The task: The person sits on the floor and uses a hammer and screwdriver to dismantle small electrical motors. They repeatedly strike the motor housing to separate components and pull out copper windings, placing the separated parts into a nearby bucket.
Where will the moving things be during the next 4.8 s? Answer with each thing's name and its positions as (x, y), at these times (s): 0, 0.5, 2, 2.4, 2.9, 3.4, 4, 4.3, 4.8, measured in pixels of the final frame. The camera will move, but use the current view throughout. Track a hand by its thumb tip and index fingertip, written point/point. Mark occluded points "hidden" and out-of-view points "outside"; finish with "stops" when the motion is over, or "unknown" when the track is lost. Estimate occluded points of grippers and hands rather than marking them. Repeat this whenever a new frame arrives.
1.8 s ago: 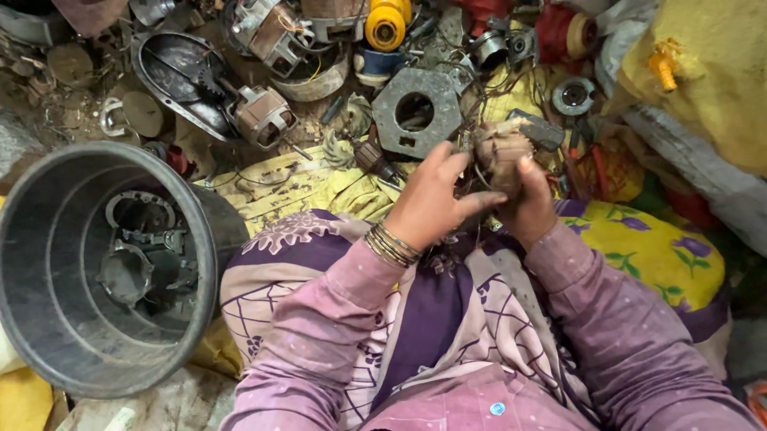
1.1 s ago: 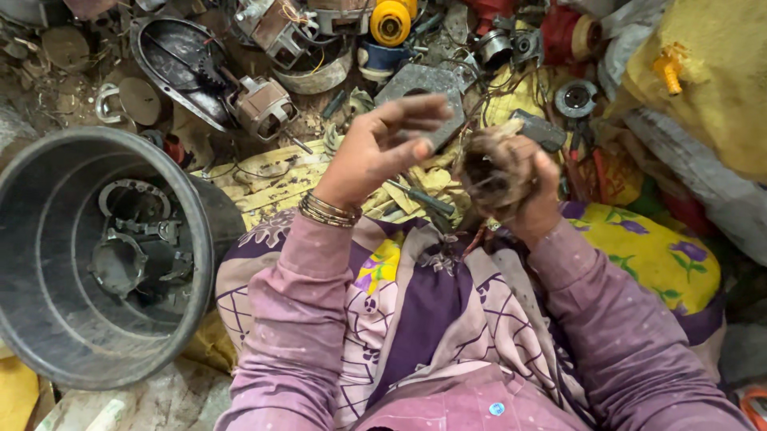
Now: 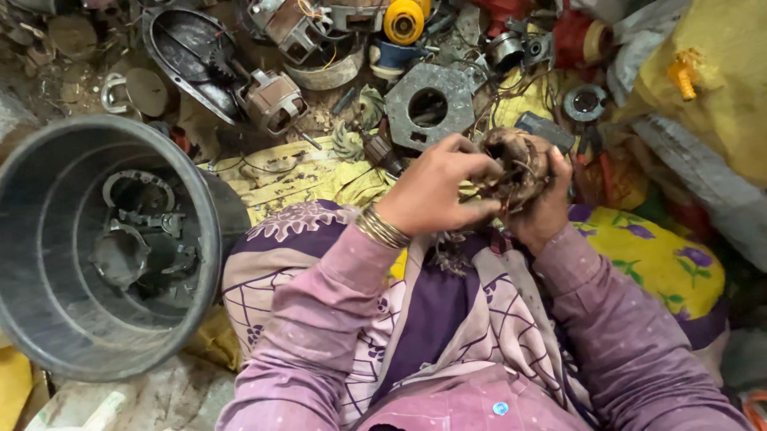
rusty motor stator with copper windings: (513, 168) (498, 181) (511, 156) (505, 154) (499, 162) (484, 166) (487, 166) (459, 172) (456, 163)
left hand: (493, 198)/(494, 168) (460, 126)/(460, 93) (494, 170)/(475, 124) (508, 192)/(473, 131) (364, 97)/(360, 64) (473, 191)/(473, 106) (467, 141)/(464, 150) (461, 142)/(449, 144) (468, 143)/(447, 117)
right hand: (562, 145)/(507, 134) (542, 143)/(485, 157) (557, 145)/(485, 142) (560, 143)/(491, 140) (471, 199)/(534, 122) (461, 209)/(519, 128) (461, 214)/(517, 123) (447, 212)/(487, 126) (456, 185)/(484, 148)

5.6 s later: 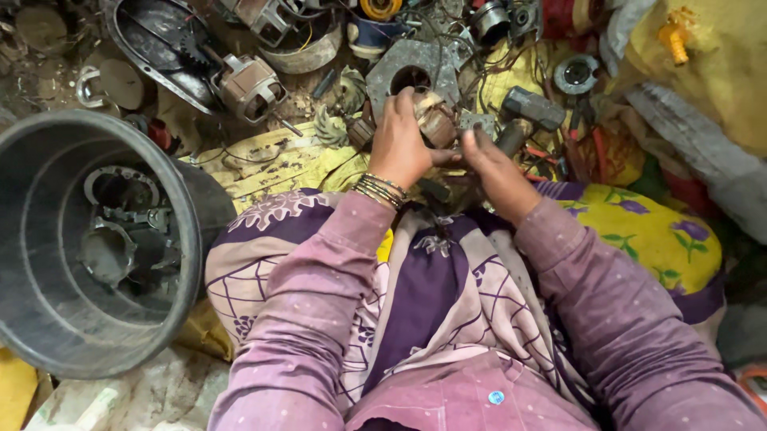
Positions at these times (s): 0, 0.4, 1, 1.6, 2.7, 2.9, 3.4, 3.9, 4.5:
rusty motor stator with copper windings: (433, 121) (434, 77) (427, 106) (425, 100) (412, 104) (415, 99) (415, 97) (404, 100) (403, 109)
hammer with wooden handle: (515, 135) (515, 135) (490, 157) (556, 167) (545, 77) hidden (645, 30) (551, 81) (547, 84)
left hand: (453, 153)/(413, 85) (448, 122)/(405, 42) (441, 138)/(410, 68) (436, 135)/(405, 65) (428, 141)/(407, 71) (429, 138)/(407, 67) (428, 137)/(406, 67) (424, 138)/(405, 68) (417, 144)/(393, 78)
right hand: (472, 137)/(464, 136) (511, 152)/(531, 155) (495, 151)/(519, 149) (556, 131)/(579, 102) (459, 135)/(483, 124) (505, 109)/(521, 102) (469, 120)/(486, 108) (452, 136)/(476, 124) (453, 139)/(479, 144)

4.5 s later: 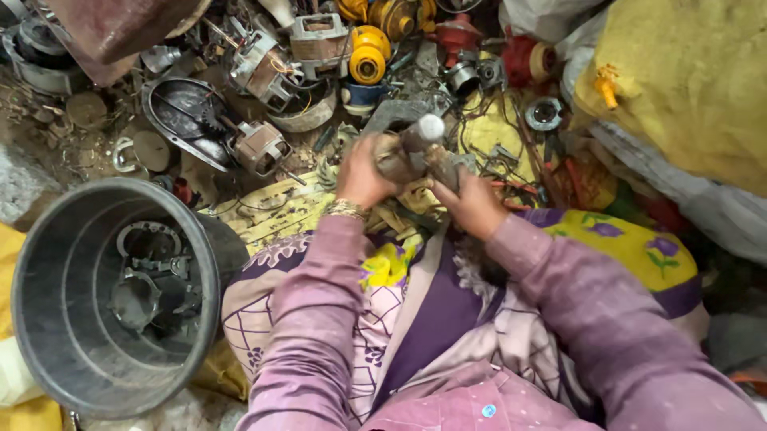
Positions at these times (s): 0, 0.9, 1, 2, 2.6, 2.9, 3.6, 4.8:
rusty motor stator with copper windings: (391, 159) (391, 160) (404, 156) (410, 151) (404, 151) (407, 151) (403, 154) (389, 154)
hammer with wooden handle: (439, 162) (486, 139) (566, 98) (510, 129) (494, 144) (579, 117) (547, 115) (544, 158)
left hand: (406, 188)/(380, 134) (408, 186)/(384, 131) (415, 186)/(392, 131) (426, 177)/(396, 127) (420, 178)/(392, 127) (422, 179)/(394, 130) (416, 181)/(390, 133) (403, 176)/(368, 133)
right hand: (434, 182)/(458, 183) (480, 165)/(483, 154) (526, 157)/(519, 142) (511, 173)/(505, 182) (499, 181)/(494, 196) (518, 178)/(524, 164) (492, 178)/(494, 179) (527, 161)/(524, 183)

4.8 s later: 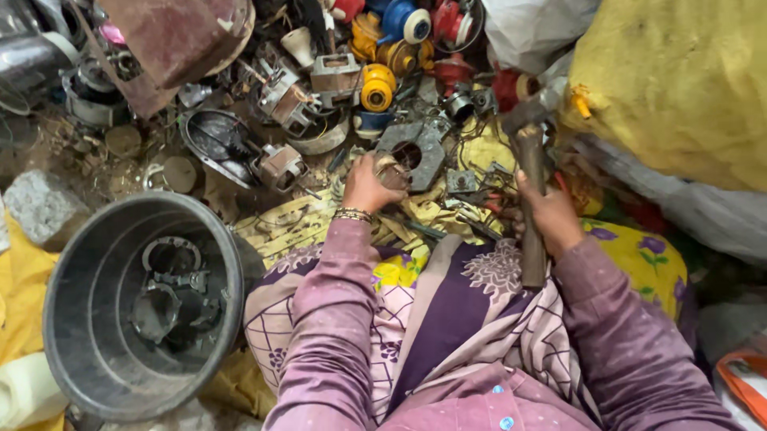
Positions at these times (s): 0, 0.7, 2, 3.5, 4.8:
hammer with wooden handle: (531, 174) (512, 192) (558, 124) (406, 194) (417, 192)
left hand: (404, 193)/(372, 155) (398, 167)/(369, 185) (411, 196)/(382, 152) (405, 186)/(376, 161) (400, 197)/(376, 152)
right hand: (516, 176)/(515, 198) (497, 185)/(498, 199) (512, 165)/(513, 166) (412, 221)/(429, 216) (420, 215)/(429, 218)

